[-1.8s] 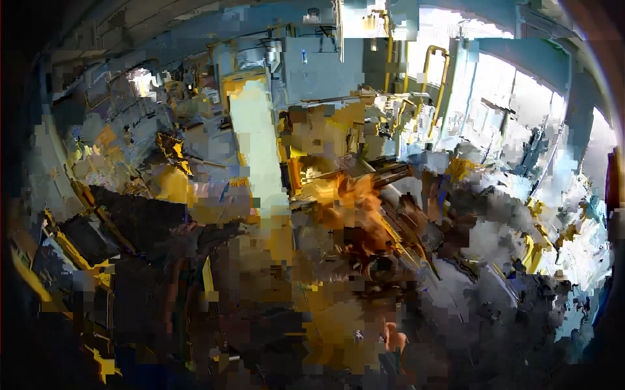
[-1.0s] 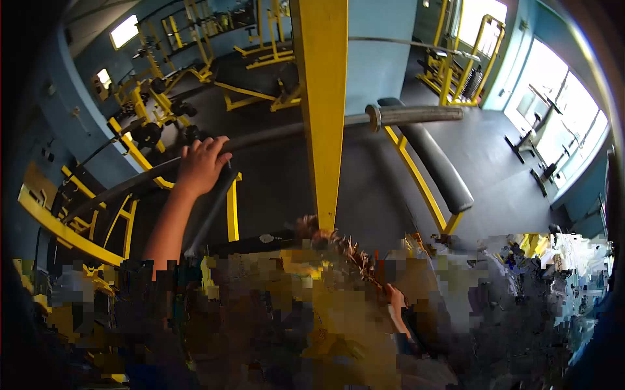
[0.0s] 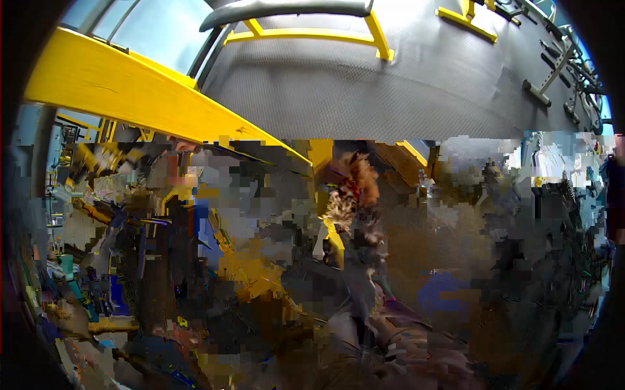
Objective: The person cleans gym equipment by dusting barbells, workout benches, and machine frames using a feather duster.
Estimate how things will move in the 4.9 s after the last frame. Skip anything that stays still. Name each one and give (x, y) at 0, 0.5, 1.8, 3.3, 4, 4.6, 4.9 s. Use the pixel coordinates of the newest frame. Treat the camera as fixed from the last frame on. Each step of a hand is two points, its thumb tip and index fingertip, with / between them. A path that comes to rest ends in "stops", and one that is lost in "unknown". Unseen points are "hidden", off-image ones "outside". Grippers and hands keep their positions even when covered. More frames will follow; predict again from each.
brown feather duster: (355, 203) (303, 214) (311, 268) (299, 303) (325, 310) (298, 323) (316, 343)
left hand: (52, 263)/(39, 247) (51, 263)/(36, 243) (224, 358)/(220, 365) stops
right hand: (329, 233)/(325, 244) (327, 296)/(329, 304) (353, 295)/(356, 291) (313, 342)/(313, 337) (339, 347)/(339, 342) (322, 354)/(322, 352) (345, 368)/(346, 366)

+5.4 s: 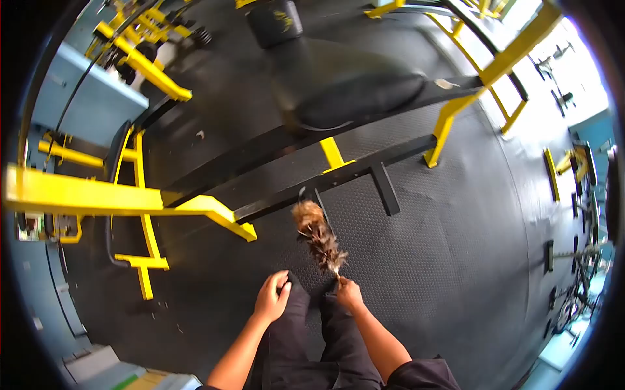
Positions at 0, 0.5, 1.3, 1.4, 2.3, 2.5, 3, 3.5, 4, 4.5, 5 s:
brown feather duster: (318, 237) (276, 278) (209, 222) (206, 228) hidden hidden (148, 211) (250, 267) (117, 214) (184, 173) (225, 124)
left hand: (289, 285)/(286, 275) (250, 317)/(248, 314) (189, 306)/(187, 301) (180, 299)/(178, 293) (92, 287)/(78, 275) (105, 297)/(90, 286) (170, 342)/(159, 332) (195, 331)/(187, 324) (161, 325)/(158, 318) (135, 291)/(134, 281) (168, 285)/(167, 272)
right hand: (339, 281)/(338, 280) (285, 267)/(285, 268) (253, 313)/(257, 306) (259, 320)/(264, 310) unknown

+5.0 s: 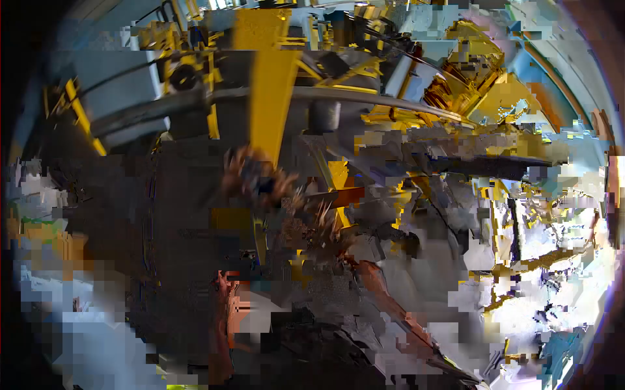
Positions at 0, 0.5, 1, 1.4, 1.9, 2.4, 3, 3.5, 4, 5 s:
brown feather duster: (278, 195) (342, 222) (319, 197) (305, 182) (372, 196) (381, 159) (349, 267) (224, 331) (188, 305) (168, 304)
left hand: (271, 308)/(267, 300) (315, 229)/(311, 212) (312, 203)/(305, 183) (307, 204)/(302, 190) (309, 207)/(302, 186) (319, 204)/(308, 185) (306, 309)/(305, 305) (211, 388)/(209, 387) (173, 349)/(176, 348) (141, 258)/(152, 266)
right hand: (363, 270)/(363, 267) (363, 259)/(362, 258) (334, 221)/(333, 220) (312, 196)/(310, 197) (371, 232)/(373, 226) (395, 266)/(395, 265) (367, 307)/(373, 296) (261, 348)/(264, 343) (214, 319)/(221, 318) (174, 273)/(178, 273)

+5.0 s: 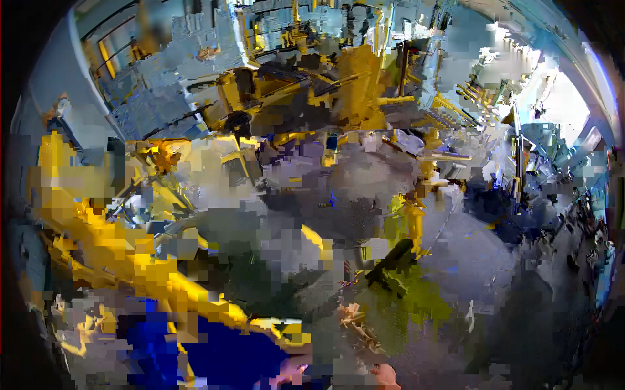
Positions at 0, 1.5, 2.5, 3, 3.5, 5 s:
brown feather duster: (359, 329) (495, 166) (398, 140) (467, 173) (439, 151) (385, 106)
left hand: (307, 279)/(310, 288) (362, 146)/(359, 157) (377, 128)/(374, 137) (401, 139)/(397, 148) (405, 138)/(403, 145) (363, 125)/(358, 124)
right hand: (371, 286)/(372, 286) (476, 192)/(480, 192) (417, 163)/(416, 159) (450, 192)/(455, 190) (439, 174)/(441, 173) (382, 120)/(380, 122)

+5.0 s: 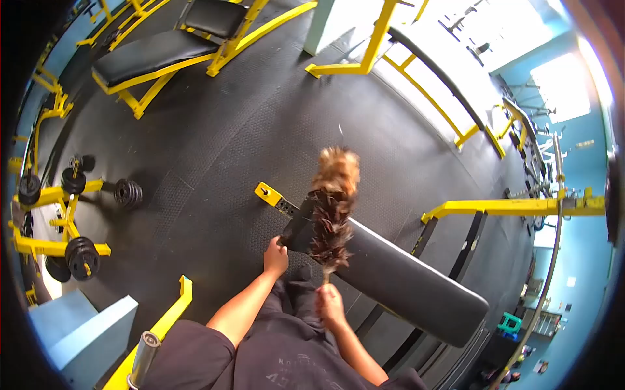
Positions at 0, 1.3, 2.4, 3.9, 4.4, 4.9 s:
brown feather duster: (333, 208) (286, 98) outside outside outside outside
left hand: (287, 247)/(277, 235) (223, 121)/(229, 118) outside outside outside outside
right hand: (322, 286)/(318, 291) (304, 139)/(306, 136) (441, 37)/(441, 27) (450, 20)/(448, 17) (457, 16)/(455, 13) (458, 13)/(457, 10)

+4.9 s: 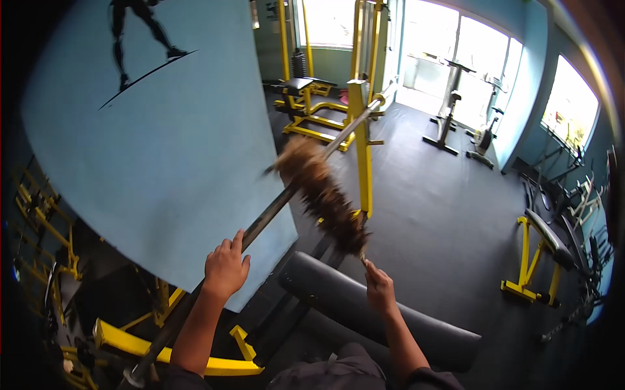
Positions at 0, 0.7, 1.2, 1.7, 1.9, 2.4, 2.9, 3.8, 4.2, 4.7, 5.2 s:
brown feather duster: (322, 195) (313, 203) (380, 132) (391, 100) (407, 100) (369, 143) (350, 132) (367, 198) (373, 206) (346, 258) (356, 234)
left hand: (248, 260)/(240, 231) (311, 178)/(301, 164) (332, 164)/(324, 144) (347, 141)/(341, 126) stops
right hand: (367, 275)/(367, 262) (363, 253)/(359, 247) (408, 187)/(406, 183) (417, 140)/(415, 140) (410, 127)/(408, 131) (363, 189)/(360, 188) (372, 183)/(371, 178) (373, 238)/(372, 238) (359, 232)/(355, 233) (335, 276)/(331, 278) (381, 264)/(379, 265)

